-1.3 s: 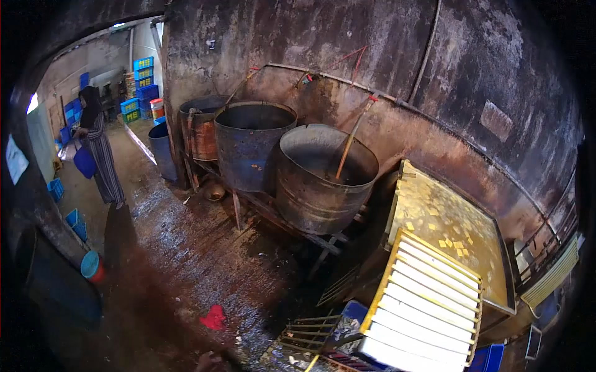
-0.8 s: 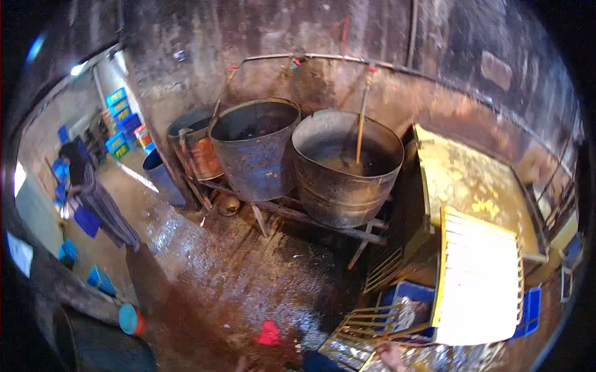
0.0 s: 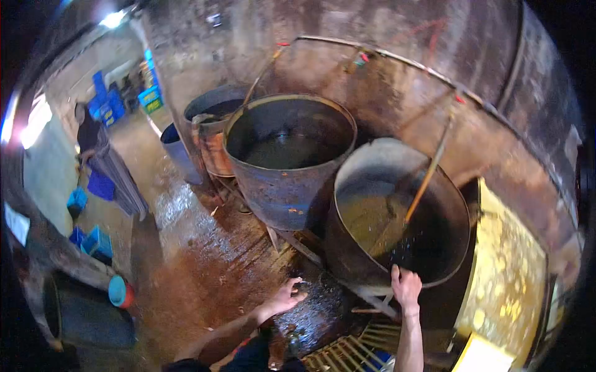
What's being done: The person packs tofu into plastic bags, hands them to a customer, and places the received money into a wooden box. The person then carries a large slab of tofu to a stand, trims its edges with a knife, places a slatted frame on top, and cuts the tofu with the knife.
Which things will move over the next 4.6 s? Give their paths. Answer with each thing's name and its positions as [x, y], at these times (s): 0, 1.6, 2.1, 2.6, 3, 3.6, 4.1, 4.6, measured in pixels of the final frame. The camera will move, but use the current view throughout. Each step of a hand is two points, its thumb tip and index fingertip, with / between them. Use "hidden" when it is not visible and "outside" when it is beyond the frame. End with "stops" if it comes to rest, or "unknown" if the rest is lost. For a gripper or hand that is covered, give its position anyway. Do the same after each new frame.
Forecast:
left hand: [306, 292]/[299, 275] [356, 214]/[353, 201] [328, 207]/[322, 194] [168, 219]/[173, 214] [101, 335]/[102, 335] [130, 349]/[137, 356] [75, 320]/[78, 323] [66, 325]/[68, 329]
right hand: [395, 264]/[397, 274] [427, 118]/[427, 119] [379, 134]/[376, 143] [155, 210]/[158, 214] [93, 202]/[93, 201] [34, 250]/[31, 249] [22, 224]/[21, 223] [24, 255]/[24, 254]

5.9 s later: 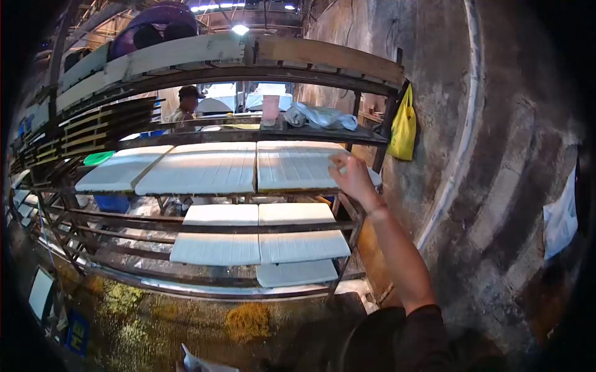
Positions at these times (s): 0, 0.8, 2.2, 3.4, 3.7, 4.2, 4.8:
large white plastic bag: [203, 362] [366, 113] [342, 110] [342, 110] [342, 110] [342, 110] hidden
pack of plastic bags with green print: [321, 117] [321, 117] [311, 109] [321, 110] [326, 108] [327, 108] hidden
small white plastic bag: hidden hidden hidden [330, 100] [373, 109] [412, 255] hidden
left hand: [195, 366]/[184, 357] [295, 120]/[290, 109] [311, 116]/[302, 111] [322, 116]/[313, 109] [321, 112]/[311, 106] [381, 212]/[389, 225] unknown
right hand: [333, 166]/[331, 159] [370, 107]/[372, 99] [321, 113]/[320, 111] [339, 95]/[342, 93] [410, 103]/[409, 104] [447, 256]/[447, 254] unknown

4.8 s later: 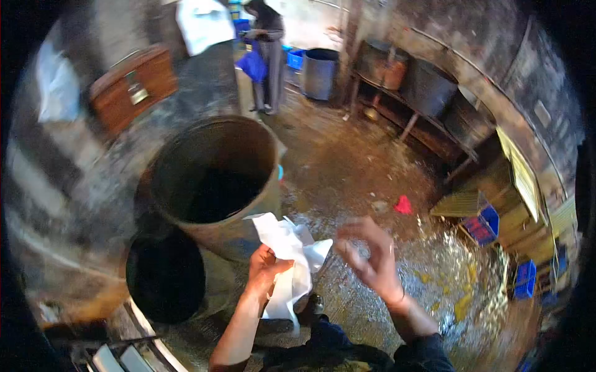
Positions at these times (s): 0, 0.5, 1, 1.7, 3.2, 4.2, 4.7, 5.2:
small white plastic bag: [291, 265] [338, 138] [333, 82] [287, 65] [174, 81] [170, 98] [156, 115] [165, 123]
left hand: [292, 262]/[285, 241] [332, 140]/[326, 130] [326, 81]/[324, 76] [272, 64]/[270, 71] [176, 87]/[175, 90] [172, 95]/[174, 97] [159, 110]/[160, 110] [166, 119]/[168, 118]
right hand: [331, 261]/[336, 246] [352, 130]/[350, 129] [347, 75]/[343, 75] [291, 56]/[291, 60] [167, 77]/[168, 77] [166, 105]/[165, 107] [155, 121]/[155, 122] [149, 138]/[149, 140]

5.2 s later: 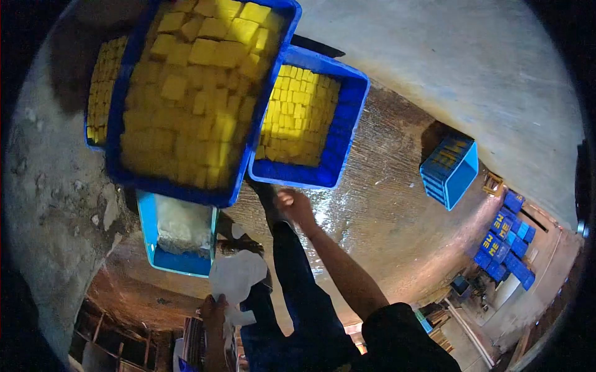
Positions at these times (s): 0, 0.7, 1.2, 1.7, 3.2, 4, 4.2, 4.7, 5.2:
small white plastic bag: [237, 275] [229, 263] [237, 255] [252, 218] [245, 212] [249, 210] [247, 210] [258, 207] [255, 205]
handful of yellow tofu pieces: hidden hidden [264, 149] [283, 228] hidden hidden hidden hidden hidden
handful of yellow tofu pieces: hidden hidden hidden hidden hidden [261, 156] [267, 158] [264, 219] hidden
left hand: [220, 294]/[221, 296] [219, 275]/[210, 274] [220, 275]/[212, 274] [249, 240]/[246, 241] [247, 238]/[237, 241] [249, 236]/[244, 240] [250, 236]/[244, 239] [258, 238]/[254, 236] [252, 236]/[249, 234]
right hand: [278, 199]/[279, 194] [267, 151]/[273, 144] [259, 150]/[265, 144] [278, 216]/[268, 217] [262, 148]/[264, 149] [257, 156]/[257, 148] [266, 153]/[265, 147] [264, 209]/[254, 214] [265, 192]/[265, 189]

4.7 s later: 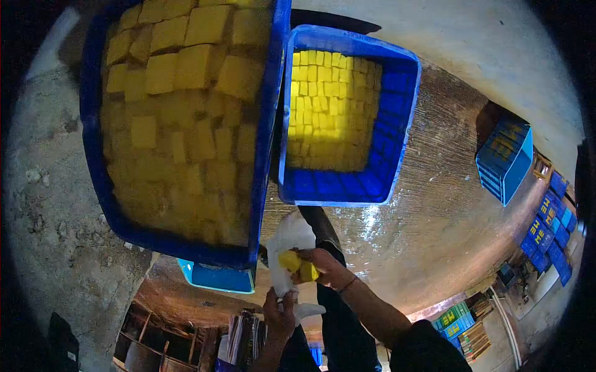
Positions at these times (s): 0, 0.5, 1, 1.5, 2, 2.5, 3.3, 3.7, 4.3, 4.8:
small white plastic bag: [290, 251] [286, 248] [277, 239] [280, 247] [279, 242] [274, 244] [278, 241] stops
left hand: [290, 291]/[286, 285] [283, 287]/[280, 284] [275, 278]/[272, 279] [279, 284]/[276, 280] [276, 288]/[270, 282] [269, 285]/[264, 284] [276, 287]/[271, 279] [274, 284]/[263, 278] [274, 281]/[265, 278] [281, 280]/[276, 270]
right hand: [297, 255]/[286, 256] [297, 233]/[298, 227] [294, 147]/[301, 139] [307, 198]/[302, 185] [288, 243]/[290, 230] [309, 148]/[317, 144] [292, 269]/[287, 248] [316, 172]/[325, 167] [325, 145]/[335, 143] [318, 209]/[316, 190]

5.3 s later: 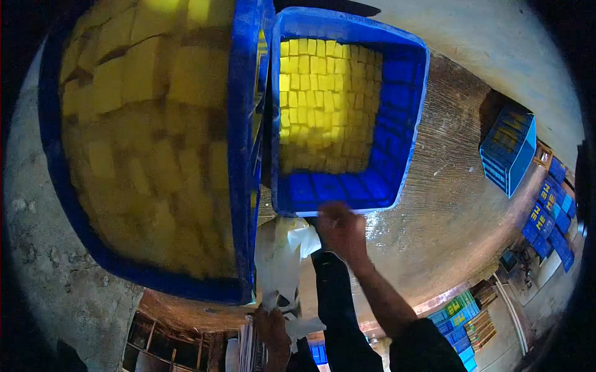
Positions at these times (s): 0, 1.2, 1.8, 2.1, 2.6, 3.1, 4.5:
small white plastic bag: [281, 259] [281, 299] outside [176, 364] [192, 343] stops
handful of yellow tofu pieces: hidden [323, 308] outside hidden hidden hidden hidden
left hand: [277, 306]/[270, 300] [285, 339]/[277, 328] outside outside outside/[185, 361] outside outside
right hand: [319, 216]/[322, 207] [335, 316]/[321, 285] outside outside outside outside outside

